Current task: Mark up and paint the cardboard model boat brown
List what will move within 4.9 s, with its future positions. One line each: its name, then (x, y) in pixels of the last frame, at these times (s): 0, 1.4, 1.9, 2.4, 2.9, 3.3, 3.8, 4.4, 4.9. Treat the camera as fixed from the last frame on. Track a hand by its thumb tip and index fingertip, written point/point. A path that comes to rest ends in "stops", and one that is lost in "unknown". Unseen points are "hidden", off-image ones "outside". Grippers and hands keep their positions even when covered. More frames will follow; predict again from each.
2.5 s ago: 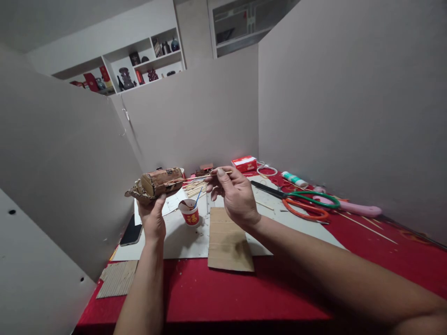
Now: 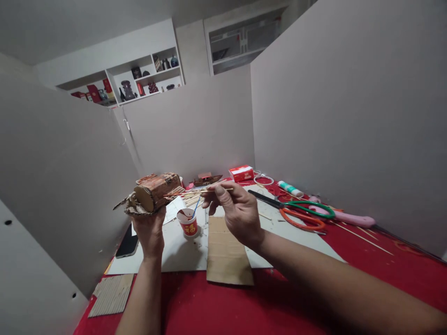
right hand: (216, 187)/(210, 190) (218, 175)/(213, 179) (217, 174)/(214, 179) (215, 177)/(211, 182) (216, 176)/(212, 182) (215, 177)/(211, 183) (216, 176)/(213, 182) stops

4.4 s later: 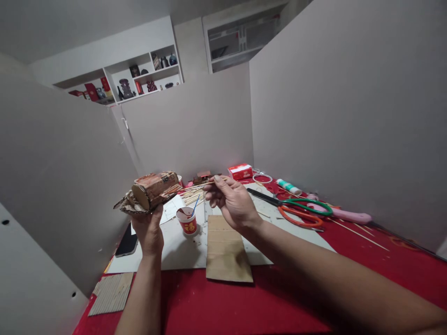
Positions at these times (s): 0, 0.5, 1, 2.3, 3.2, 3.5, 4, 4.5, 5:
thin wooden skewer: (198, 185) (201, 183) (203, 180) (203, 182) (198, 185) (205, 179) (201, 190) (191, 211) (191, 213)
left hand: (162, 205)/(141, 193) (162, 204)/(142, 193) (160, 204)/(138, 193) (159, 204)/(140, 194) (165, 204)/(145, 193) (160, 204)/(142, 193) (149, 203)/(137, 197) stops
right hand: (214, 176)/(211, 181) (216, 173)/(213, 179) (217, 170)/(215, 177) (214, 169)/(216, 179) (211, 172)/(213, 182) (217, 167)/(218, 177) (210, 177)/(211, 186) (188, 205)/(194, 214) (189, 208)/(194, 217)

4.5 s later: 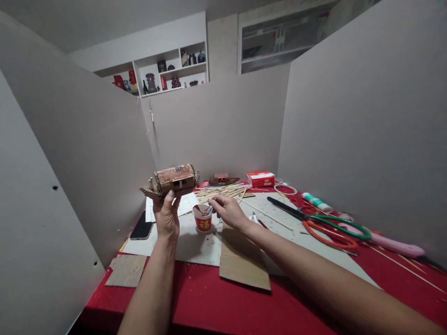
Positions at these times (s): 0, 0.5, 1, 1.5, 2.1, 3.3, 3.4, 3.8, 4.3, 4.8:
cardboard model boat: (172, 181) (174, 185) (171, 185) (172, 186) (173, 189) (181, 188) stops
thin wooden skewer: (210, 207) (209, 209) (216, 203) (214, 202) (218, 200) (218, 188) stops
left hand: (172, 191)/(162, 185) (171, 190)/(165, 187) (165, 188)/(162, 186) (173, 189)/(165, 186) (174, 191)/(167, 191) (181, 192)/(176, 191) stops
right hand: (207, 200)/(212, 210) (208, 203)/(212, 213) (216, 193)/(218, 203) (216, 194)/(218, 202) (225, 194)/(225, 198) (231, 183)/(230, 185) (230, 183)/(229, 185) (230, 183)/(228, 185) (232, 179)/(232, 181) (233, 180)/(233, 182)

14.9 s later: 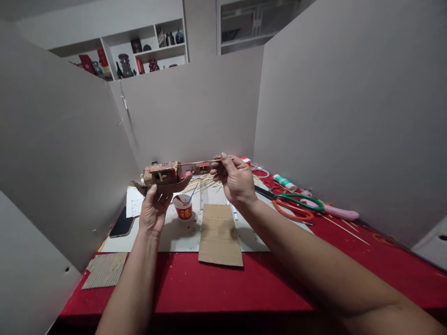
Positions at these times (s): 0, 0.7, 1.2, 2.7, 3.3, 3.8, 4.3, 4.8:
cardboard model boat: (162, 178) (163, 178) (154, 176) (144, 177) (145, 177) (148, 179) stops
thin wooden skewer: (205, 162) (207, 161) (202, 168) (190, 195) (199, 187) stops
left hand: (157, 184)/(156, 179) (158, 184)/(158, 177) (149, 184)/(147, 179) (140, 183)/(140, 181) (140, 183)/(139, 184) (143, 184)/(141, 186) stops
right hand: (221, 152)/(217, 159) (224, 150)/(219, 158) (214, 156)/(213, 166) (192, 185)/(194, 194) (202, 176)/(203, 184) unknown

